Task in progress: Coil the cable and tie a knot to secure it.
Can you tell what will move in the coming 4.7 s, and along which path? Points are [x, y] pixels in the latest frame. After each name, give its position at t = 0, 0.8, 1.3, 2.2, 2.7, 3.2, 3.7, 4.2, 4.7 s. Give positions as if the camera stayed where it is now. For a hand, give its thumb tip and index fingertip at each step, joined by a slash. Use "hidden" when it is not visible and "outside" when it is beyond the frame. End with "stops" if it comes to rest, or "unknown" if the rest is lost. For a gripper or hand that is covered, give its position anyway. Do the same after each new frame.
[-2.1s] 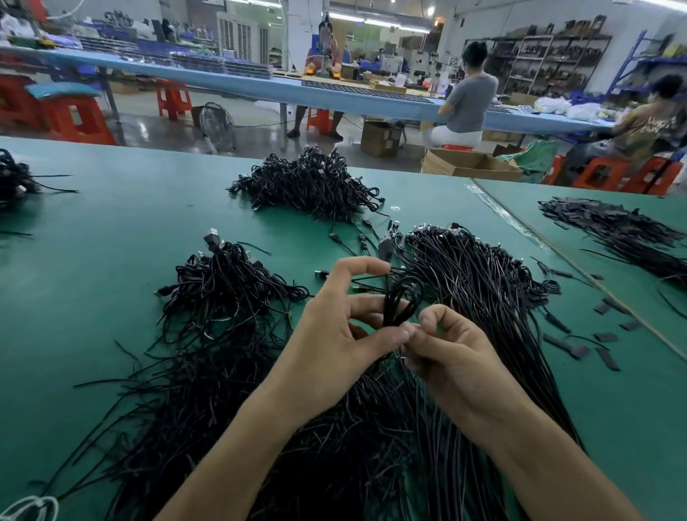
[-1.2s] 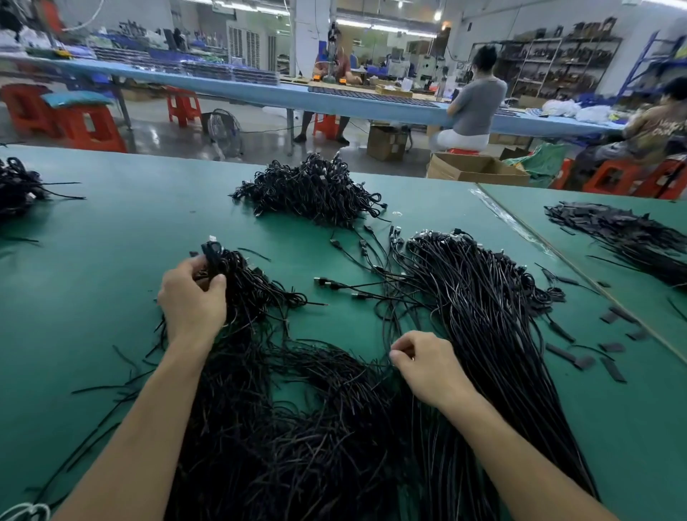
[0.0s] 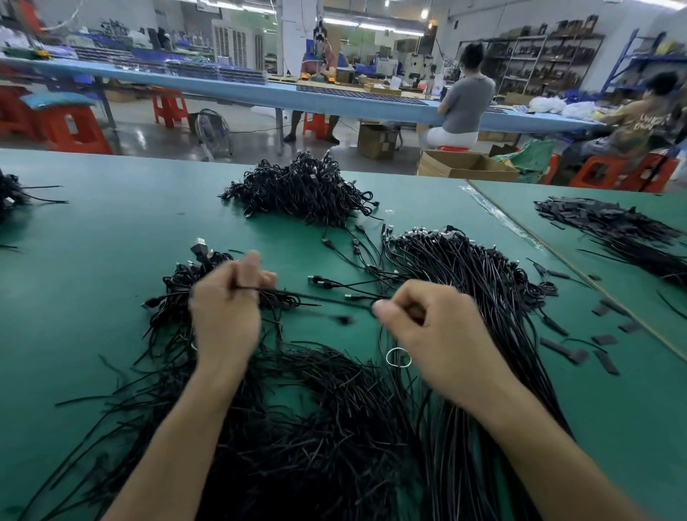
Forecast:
black USB cable: [317, 299] [360, 298] [312, 339] [312, 322] [301, 345] [353, 340] [319, 385] [344, 372] [294, 322]
left hand: [252, 251]/[270, 278] [360, 308]/[325, 348] [302, 260]/[352, 270] [302, 265]/[329, 256] [313, 257]/[338, 295] [375, 318]/[374, 369] [370, 317]/[323, 374] [354, 295]/[401, 355] [286, 263]/[302, 324]
right hand: [372, 300]/[386, 328] [394, 279]/[387, 290] [334, 362]/[349, 389] [349, 343]/[348, 371] [346, 315]/[344, 352] [363, 358]/[371, 376] [362, 346]/[369, 341] [340, 322]/[353, 322] [354, 373]/[333, 368]

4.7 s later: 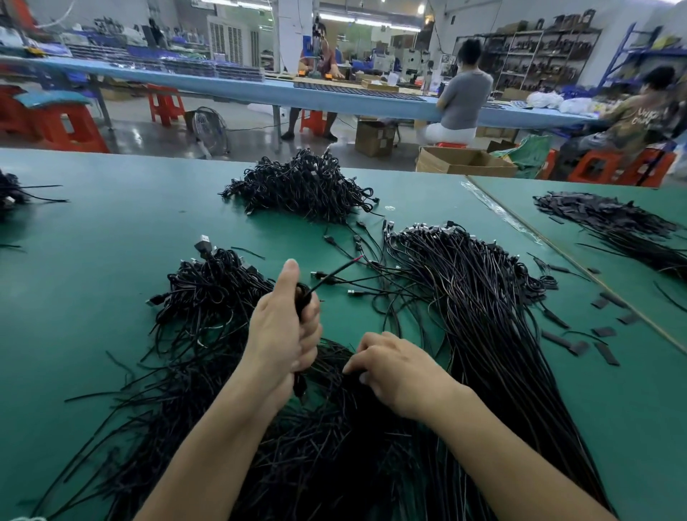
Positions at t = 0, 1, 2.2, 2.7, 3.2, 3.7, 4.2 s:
black USB cable: [303, 317] [355, 333] [337, 318] [349, 360] [358, 359] [362, 345] [356, 347]
black twist tie: [352, 374] [367, 272] [336, 336] [361, 329] [385, 323] [408, 317] [374, 318]
left hand: [294, 259]/[312, 319] [357, 298]/[387, 301] [335, 268]/[365, 322] [346, 268]/[360, 362] [347, 273]/[360, 367] [378, 304]/[391, 337] [378, 310]/[394, 337]
right hand: [359, 367]/[338, 362] [365, 277]/[363, 269] [355, 338]/[350, 351] [357, 341]/[345, 345] [361, 349]/[347, 356] [383, 324]/[382, 326] [376, 325]/[382, 328]

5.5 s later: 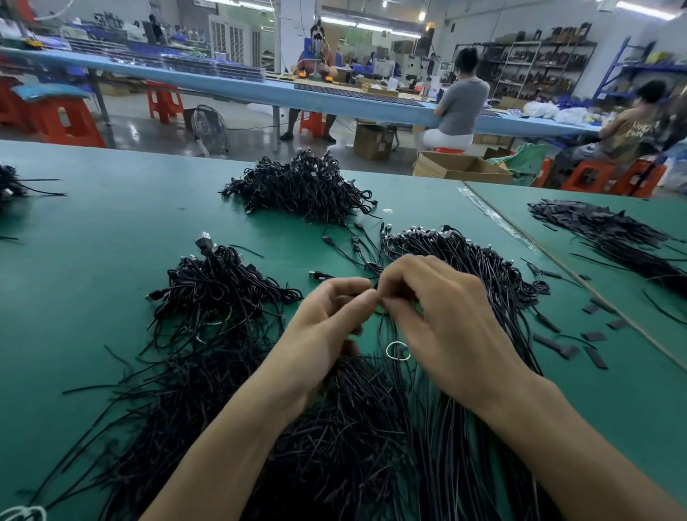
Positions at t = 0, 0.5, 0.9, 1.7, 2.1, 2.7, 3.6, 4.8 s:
black USB cable: [363, 317] [376, 289] [357, 294] [387, 320] [388, 274] [376, 318] [373, 284] [348, 310]
black twist tie: hidden [371, 294] hidden hidden [382, 289] [376, 295] [368, 303] [352, 333]
left hand: [381, 291]/[381, 293] [377, 296]/[389, 320] [330, 269]/[371, 262] [433, 375]/[419, 303] [346, 285]/[395, 303] [356, 282]/[412, 283] [388, 314]/[360, 317] [348, 336]/[349, 292]
right hand: [384, 300]/[383, 299] [379, 287]/[381, 289] [352, 310]/[371, 301] [406, 283]/[426, 287] [382, 296]/[405, 296] [386, 322]/[413, 321] [374, 297]/[404, 314] [353, 337]/[372, 325]

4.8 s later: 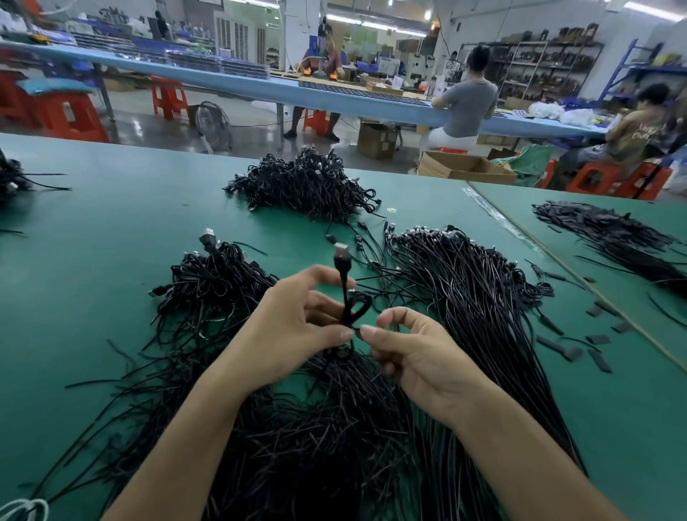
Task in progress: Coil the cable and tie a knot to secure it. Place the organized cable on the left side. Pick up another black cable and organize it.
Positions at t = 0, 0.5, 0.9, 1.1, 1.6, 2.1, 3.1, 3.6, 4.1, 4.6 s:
black USB cable: [353, 308] [221, 282] [211, 261] [211, 261] hidden hidden hidden hidden hidden hidden
black USB cable: hidden hidden [396, 320] [406, 306] [303, 347] [344, 269] [366, 291] [390, 312] [321, 341] [360, 334]
left hand: [352, 334]/[354, 290] [247, 287]/[226, 261] [261, 298]/[234, 257] [277, 287]/[268, 256] [329, 283]/[307, 292] [395, 365]/[357, 372] [363, 295]/[329, 336] [384, 323]/[347, 368] [308, 257]/[357, 261] [377, 282]/[367, 362]
right hand: [357, 336]/[377, 323] [377, 328]/[384, 342] [398, 321]/[400, 330] [402, 302]/[401, 313] [322, 379]/[341, 413] [409, 284]/[393, 298] [429, 312]/[437, 264] [413, 292]/[407, 323] [341, 372]/[367, 395] [389, 284]/[384, 303]

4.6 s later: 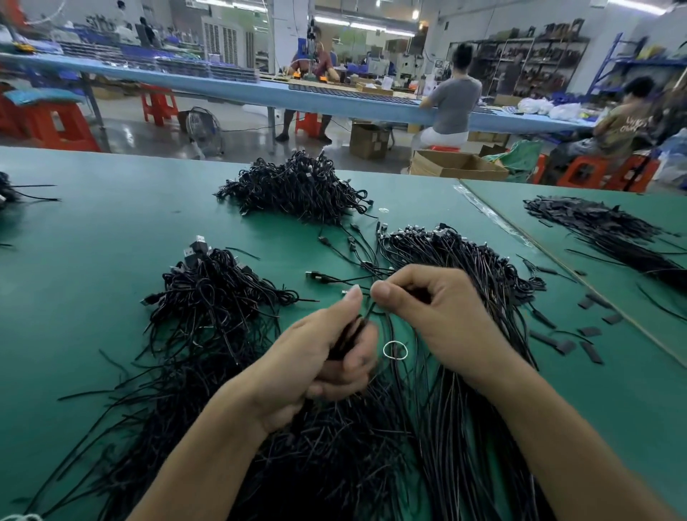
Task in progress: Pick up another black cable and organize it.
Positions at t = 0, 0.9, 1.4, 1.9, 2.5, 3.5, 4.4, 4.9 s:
black USB cable: [349, 335] [306, 346] [362, 338] [350, 369] [327, 325] [343, 333] [316, 309] [315, 310]
black twist tie: hidden hidden hidden hidden hidden [377, 291] [341, 311] [334, 324]
left hand: [363, 284]/[355, 363] [330, 262]/[325, 320] [379, 310]/[382, 363] [380, 303]/[343, 359] [330, 284]/[351, 331] [354, 299]/[368, 329] [291, 254]/[345, 305] [295, 259]/[342, 306]
right hand: [375, 285]/[373, 304] [354, 294]/[356, 331] [368, 345]/[379, 354] [367, 327]/[385, 328] [375, 304]/[386, 330] [372, 301]/[373, 292] [346, 322]/[345, 328] [343, 325]/[332, 325]

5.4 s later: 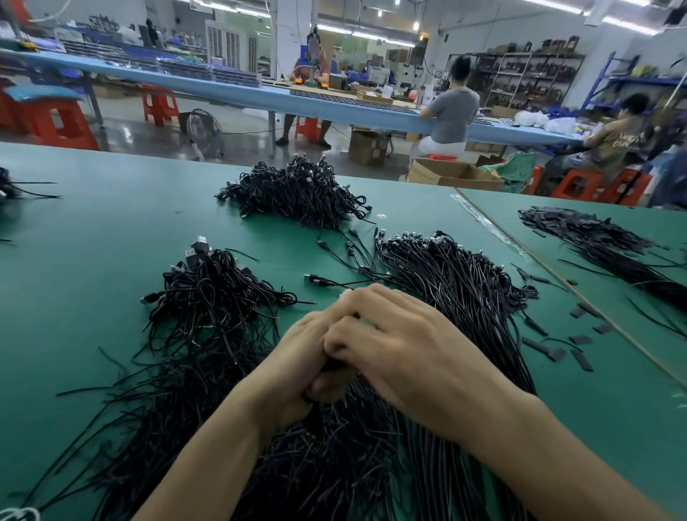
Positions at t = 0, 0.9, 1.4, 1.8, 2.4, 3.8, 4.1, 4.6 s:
black USB cable: [328, 365] [350, 359] [354, 340] [356, 317] [361, 308] [353, 316] [364, 332] [389, 295]
left hand: [357, 297]/[368, 342] [351, 275]/[380, 357] [371, 306]/[382, 324] [360, 290]/[366, 311] [370, 291]/[386, 295] [364, 305]/[354, 299] [355, 306]/[390, 321] [369, 321]/[391, 320]
right hand: [354, 342]/[355, 356] [352, 331]/[357, 336] [378, 309]/[379, 319] [374, 308]/[373, 308] [374, 297]/[374, 307] [354, 322]/[353, 337] [360, 330]/[358, 350] [379, 303]/[379, 317]

